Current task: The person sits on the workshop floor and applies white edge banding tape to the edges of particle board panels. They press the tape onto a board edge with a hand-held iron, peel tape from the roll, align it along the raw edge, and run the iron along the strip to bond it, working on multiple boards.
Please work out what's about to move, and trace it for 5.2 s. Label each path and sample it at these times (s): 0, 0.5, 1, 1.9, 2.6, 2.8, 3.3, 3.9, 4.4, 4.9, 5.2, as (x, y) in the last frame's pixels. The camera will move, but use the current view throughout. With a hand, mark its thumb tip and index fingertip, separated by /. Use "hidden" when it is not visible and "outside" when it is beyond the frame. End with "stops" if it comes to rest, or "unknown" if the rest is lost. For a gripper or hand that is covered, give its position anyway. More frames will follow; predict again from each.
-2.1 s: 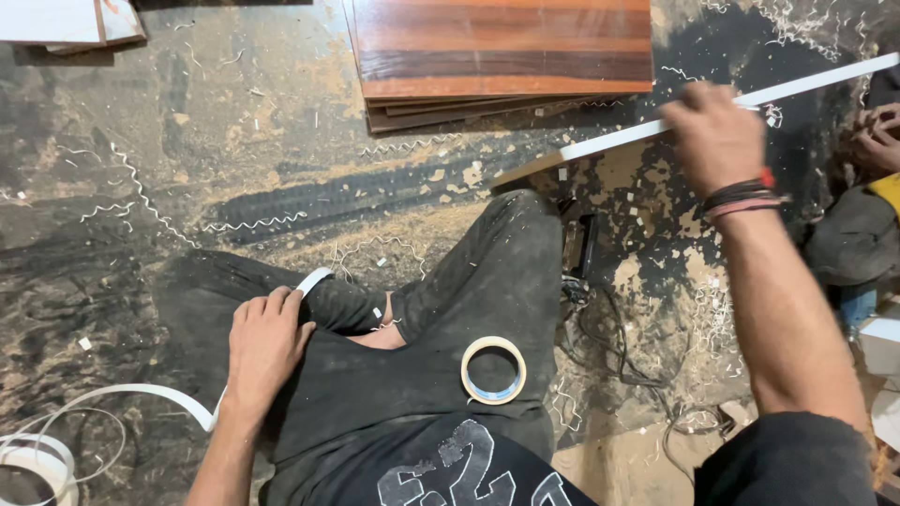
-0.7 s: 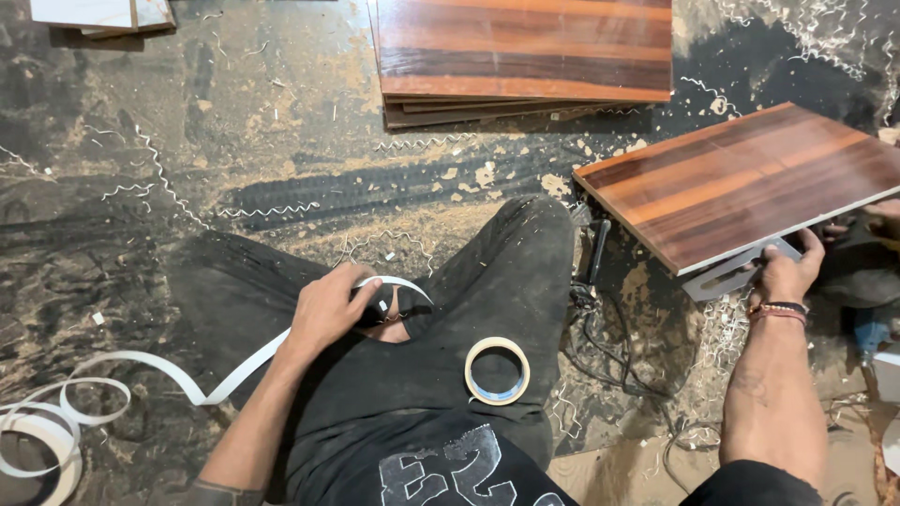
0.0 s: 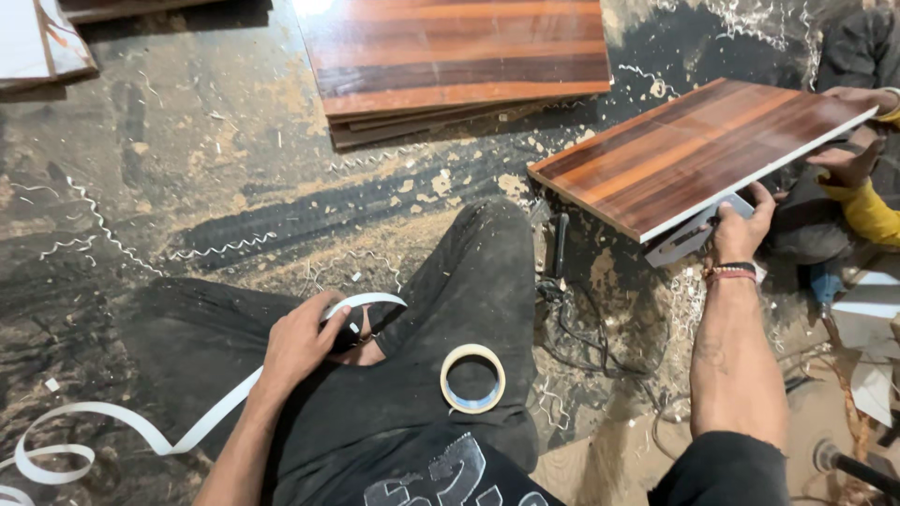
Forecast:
wood-grain laminated board: (692, 155) (693, 154) (675, 170) (698, 140) (698, 140) (698, 140) (698, 140) hidden hidden hidden hidden
wood-grain laminated board: (453, 49) (453, 49) (453, 49) (465, 38) (467, 53) (455, 75) (428, 191) (376, 74) (371, 200) (377, 224) (360, 255)
white edge banding strip: (232, 401) (235, 396) (231, 401) (229, 416) (235, 448) (240, 442) (241, 441) (153, 455) (176, 344) (165, 386) (153, 391)
slotted metal plane blade: (695, 232) (692, 234) (696, 278) (514, 273) stops
left hand: (345, 310)/(341, 300) (346, 313)/(341, 304) (346, 316)/(340, 304) (350, 332)/(347, 322) (345, 360)/(340, 348) (351, 352)/(348, 339) (353, 349)/(349, 335) (272, 253)/(184, 207) (303, 174)/(270, 160) (267, 247)/(248, 238) (292, 289)/(267, 267)
right hand: (724, 189)/(756, 161) (723, 192)/(756, 161) (728, 214)/(761, 191) (451, 136)/(448, 97) (454, 110)/(435, 69) (463, 134)/(436, 92) (403, 200)/(404, 161) (529, 69)/(536, 43) (601, 130)/(643, 91) (392, 195)/(391, 171) (384, 225)/(383, 199)

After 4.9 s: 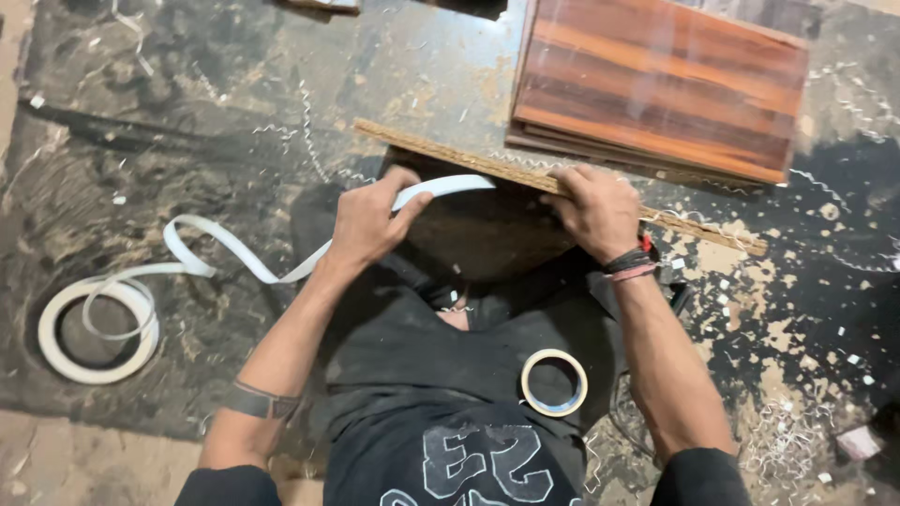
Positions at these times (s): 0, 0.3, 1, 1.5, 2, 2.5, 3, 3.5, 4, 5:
wood-grain laminated board: (534, 211) (516, 229) (529, 209) (521, 227) (515, 224) (489, 213) (501, 219) (504, 217) (496, 223) (483, 224)
white edge banding strip: (307, 264) (309, 261) (366, 235) (520, 212) (520, 197) (477, 193) (508, 198) (508, 198) (506, 200) (478, 193)
electric iron with black handle: (676, 299) (676, 299) (676, 299) (676, 299) (676, 299) (676, 299) (676, 299) (662, 314) (825, 298) (682, 206)
left hand: (429, 193)/(416, 180) (439, 234)/(428, 207) (521, 265)/(528, 234) (422, 215)/(419, 188) (344, 181)/(348, 161) (584, 234)/(592, 207) (647, 230)/(654, 223) (656, 229)/(658, 222) (660, 232)/(658, 226) (577, 218)/(572, 212)
right hand: (541, 197)/(551, 177) (524, 219)/(532, 197) (647, 251)/(671, 195) (693, 234)/(694, 220) (712, 242)/(721, 222) (696, 241)/(703, 216) (747, 261)/(756, 257) (659, 280)/(645, 290) (840, 264)/(820, 284) (660, 159)/(696, 174)

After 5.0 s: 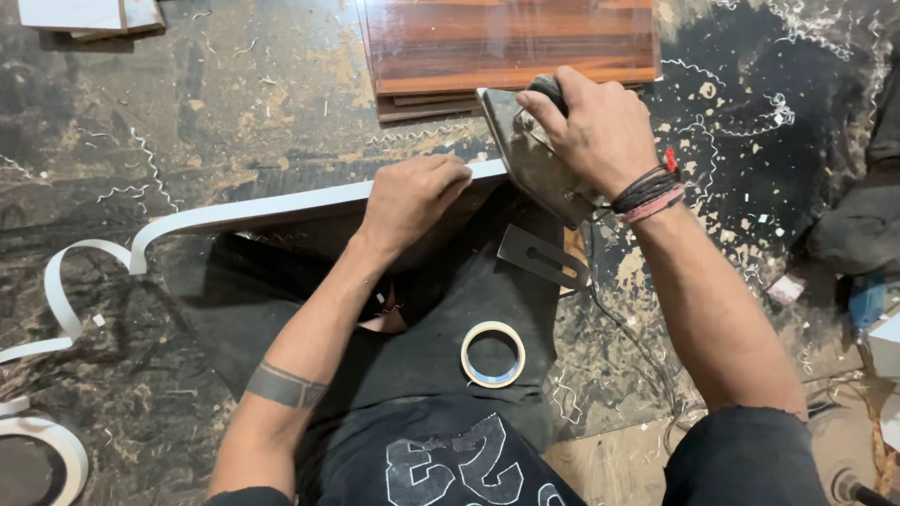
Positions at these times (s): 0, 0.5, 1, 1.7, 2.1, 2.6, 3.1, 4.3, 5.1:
wood-grain laminated board: (368, 225) (372, 217) (407, 212) (405, 212) (403, 212) (381, 224) (382, 217) (389, 229) (407, 225)
white edge banding strip: (359, 191) (366, 191) (416, 179) (402, 182) (397, 182) (303, 193) (372, 183) (275, 192) (239, 178)
electric iron with black handle: (537, 152) (652, 139) (448, 162) (651, 133) (553, 156) (319, 202) (466, 171) (279, 207) (163, 229)
left hand: (467, 183)/(460, 179) (472, 181)/(463, 178) (407, 191)/(396, 188) (370, 199)/(362, 191) (366, 197)/(359, 188) (268, 207)/(261, 200) (222, 219)/(214, 206) (225, 208)/(215, 200) (235, 182)/(235, 180)
right hand: (524, 99)/(565, 101) (662, 70)/(691, 88) (446, 106)/(481, 97) (679, 71)/(709, 63) (583, 97)/(614, 86) (323, 134)/(360, 121) (513, 107)/(513, 107) (304, 131)/(330, 131) (197, 127)/(231, 128)

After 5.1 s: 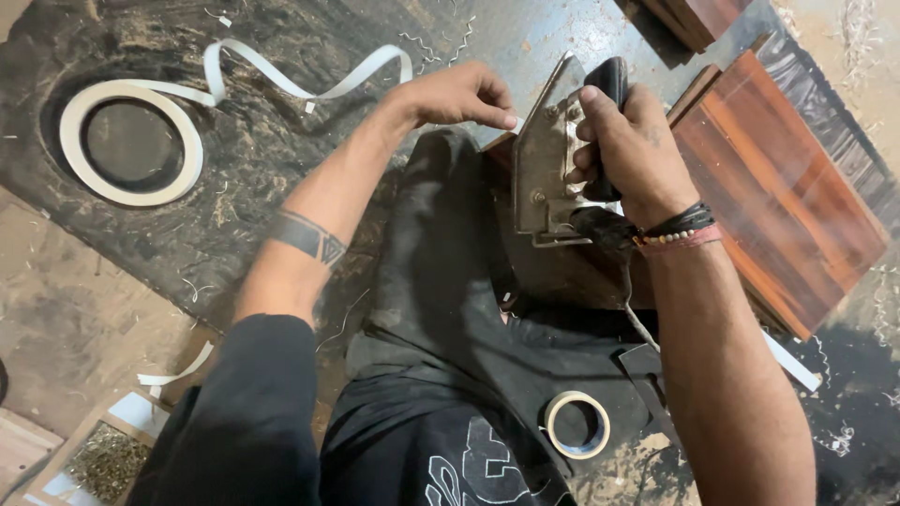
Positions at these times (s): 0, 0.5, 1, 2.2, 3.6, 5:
wood-grain laminated board: (591, 274) (597, 271) (595, 273) (602, 278) (601, 274) (554, 233)
white edge banding strip: (517, 126) (523, 124) (796, 368) (526, 138) (700, 294) (574, 217)
electric iron with black handle: (562, 152) (566, 153) (563, 155) (588, 187) (571, 175) (645, 459)
left hand: (517, 127)/(509, 122) (523, 125)/(507, 122) (532, 118)/(524, 110) (504, 138)/(515, 114) (481, 120)/(494, 100) (435, 89)/(445, 82)
right hand: (587, 91)/(593, 108) (596, 90)/(602, 101) (596, 88)/(603, 101) (605, 129)/(613, 137) (553, 114)/(575, 125) (625, 423)/(617, 432)

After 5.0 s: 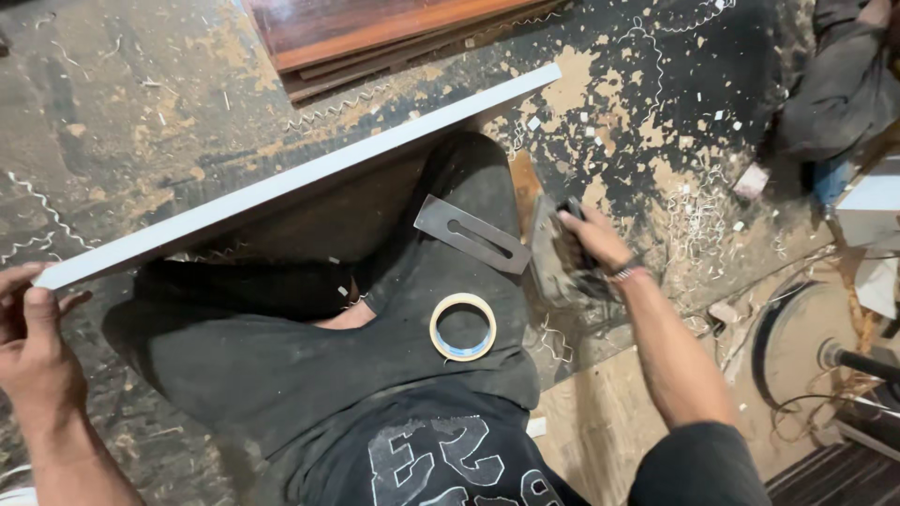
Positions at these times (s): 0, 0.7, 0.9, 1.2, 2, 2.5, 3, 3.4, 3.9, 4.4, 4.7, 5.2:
wood-grain laminated board: (316, 200) (331, 205) (319, 208) (354, 192) (388, 176) (366, 179) (363, 170) (356, 191) (347, 202) stops
white edge banding strip: (309, 171) (326, 176) (311, 180) (350, 163) (379, 141) (366, 146) (328, 157) (352, 163) stops
electric iron with black handle: (562, 253) (538, 187) stops
left hand: (40, 289)/(45, 269) (59, 292)/(54, 282) (71, 281)/(67, 273) (87, 279)/(80, 264) (311, 164)/(270, 106) (56, 150)/(41, 129) (450, 116)/(428, 75) (226, 240)/(166, 186) (174, 227)/(159, 201) (168, 232)/(161, 203) (153, 224)/(149, 198) (174, 228)/(162, 200)
right hand: (560, 214)/(564, 227) outside (495, 27)/(477, 43) (185, 209)/(151, 134) (434, 68)/(421, 50) (420, 78)/(414, 75) (437, 92)/(426, 91) (366, 115)/(408, 110) (423, 66)/(436, 57) outside/(543, 34) (570, 65)/(563, 69) (570, 72)/(579, 74)

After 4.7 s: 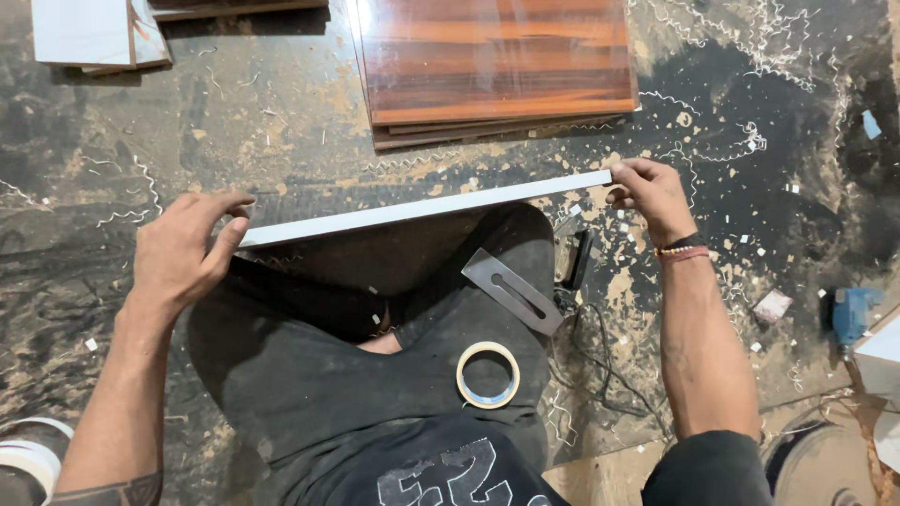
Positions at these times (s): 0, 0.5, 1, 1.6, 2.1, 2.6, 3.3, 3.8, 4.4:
wood-grain laminated board: (408, 232) (406, 234) (406, 237) (389, 235) stops
white edge banding strip: (415, 209) (412, 210) (411, 209) (388, 214) (432, 208) (442, 208) (398, 215) stops
left hand: (243, 220)/(246, 198) (258, 227)/(255, 202) (266, 231)/(259, 206) (237, 200)/(236, 199) (225, 200)/(223, 197) (443, 182)/(424, 138) (307, 250)/(285, 194) (300, 250)/(275, 190) (450, 282)/(437, 266)
right hand: (616, 168)/(609, 170) (615, 173)/(623, 176) (607, 172)/(619, 173) (565, 134)/(566, 155) (298, 202)/(309, 180) (578, 140)/(564, 159) (438, 187)/(434, 169) (531, 176)/(524, 129) (591, 146)/(579, 153)

